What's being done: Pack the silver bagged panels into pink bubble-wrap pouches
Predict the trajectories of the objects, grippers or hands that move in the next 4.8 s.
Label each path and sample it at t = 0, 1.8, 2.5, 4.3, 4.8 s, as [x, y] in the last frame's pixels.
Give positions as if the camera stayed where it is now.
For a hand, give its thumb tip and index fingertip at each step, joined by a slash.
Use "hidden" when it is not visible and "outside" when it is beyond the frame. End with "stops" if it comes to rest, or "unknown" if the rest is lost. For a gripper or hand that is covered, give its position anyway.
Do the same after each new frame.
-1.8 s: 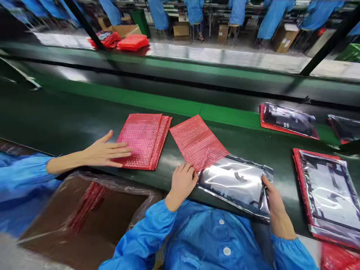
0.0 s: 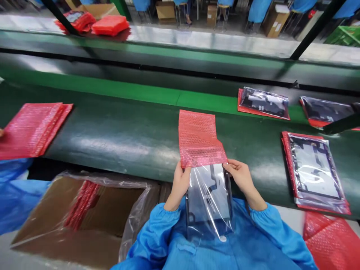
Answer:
pink bubble-wrap pouch: [200, 140] [207, 193] [189, 163] [124, 142] [124, 142]
silver bagged panel: [208, 199] [208, 178] hidden hidden hidden
pink bubble-wrap pouch: [242, 107] [242, 107] [242, 107] [205, 118] [194, 173]
silver bagged panel: [264, 102] [264, 102] [264, 102] [217, 113] [222, 160]
left hand: [191, 163]/[191, 162] [168, 178]/[139, 206] [173, 148]/[199, 168] [181, 149]/[190, 153] [185, 139]/[190, 142]
right hand: [223, 165]/[220, 162] [258, 175]/[280, 190] [222, 175]/[228, 189] [223, 121]/[226, 126] [237, 172]/[235, 169]

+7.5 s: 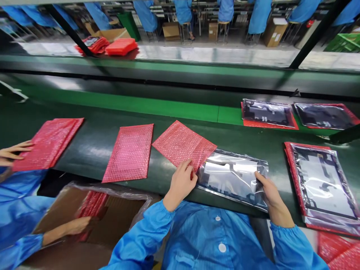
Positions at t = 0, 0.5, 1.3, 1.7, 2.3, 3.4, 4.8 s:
pink bubble-wrap pouch: [183, 146] [185, 145] [181, 145] [198, 149] [209, 159] [210, 190] [195, 182]
silver bagged panel: [233, 178] [231, 171] [221, 177] [208, 207] [211, 220] [212, 239] hidden
left hand: [191, 173]/[194, 174] [190, 177]/[190, 181] [194, 169]/[192, 165] [189, 173]/[189, 172] [192, 184]/[198, 184] [186, 217]/[186, 229] [181, 182]/[193, 184]
right hand: [252, 173]/[251, 173] [254, 167]/[252, 169] [239, 182]/[231, 180] [233, 179]/[229, 172] [234, 187]/[231, 193] [238, 229]/[251, 249] [207, 216]/[211, 233]

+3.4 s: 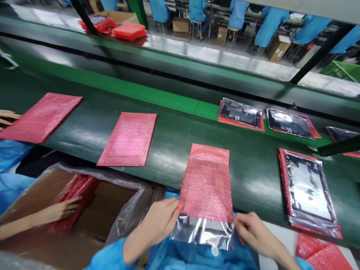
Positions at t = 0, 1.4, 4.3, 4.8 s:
pink bubble-wrap pouch: [206, 184] [196, 173] [127, 139] [127, 139]
pink bubble-wrap pouch: [237, 124] [237, 124] [177, 123] [184, 130]
silver bagged panel: [242, 113] [242, 113] [247, 163] [245, 172]
left hand: [180, 209]/[179, 220] [184, 171]/[194, 175] [155, 131]/[155, 130] [185, 151]/[181, 142]
right hand: [229, 224]/[239, 242] [205, 205]/[209, 221] [259, 184]/[262, 184] [280, 174]/[264, 169]

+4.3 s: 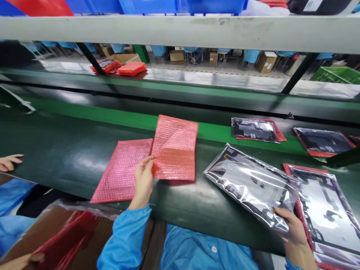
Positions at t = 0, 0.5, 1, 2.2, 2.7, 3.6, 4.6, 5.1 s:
pink bubble-wrap pouch: [175, 148] [183, 153] [182, 152] [182, 154] [184, 153] [192, 164] [203, 186] [202, 226]
silver bagged panel: [252, 185] [251, 197] [242, 201] [228, 188] [228, 183] [209, 228] [203, 264] outside
left hand: [153, 159]/[154, 158] [186, 176]/[180, 166] [191, 174]/[189, 171] [186, 180]/[186, 181] [188, 184]/[190, 188] [187, 190]/[186, 185] [184, 214]/[190, 215] unknown
right hand: [271, 209]/[274, 208] [293, 195]/[274, 188] [272, 200]/[265, 200] [248, 183]/[240, 182] [248, 179]/[239, 178] [238, 194]/[229, 184] [230, 224]/[232, 236] outside

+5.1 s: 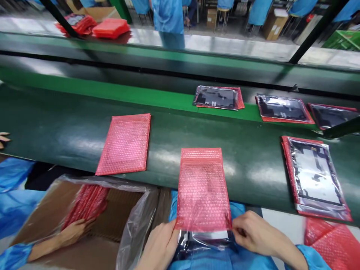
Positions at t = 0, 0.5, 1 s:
pink bubble-wrap pouch: [202, 191] [198, 186] [199, 150]
silver bagged panel: [204, 240] [196, 155] hidden
right hand: [237, 231]/[243, 237] [248, 163]/[262, 170] [225, 135]/[230, 148]

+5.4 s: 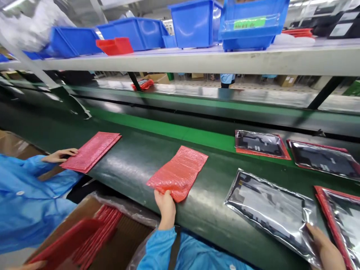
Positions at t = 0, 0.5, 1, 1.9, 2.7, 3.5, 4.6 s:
pink bubble-wrap pouch: [179, 173] [191, 167] [198, 169] [190, 171] [192, 171] [190, 171] [224, 188]
silver bagged panel: hidden [262, 207] [256, 208] [243, 212] [245, 201] [238, 209] [222, 266]
left hand: [169, 188]/[165, 183] [185, 183]/[187, 184] [208, 183]/[206, 187] [202, 196]/[203, 197] [199, 206]/[199, 212] [207, 195]/[205, 191] [202, 210]/[208, 213]

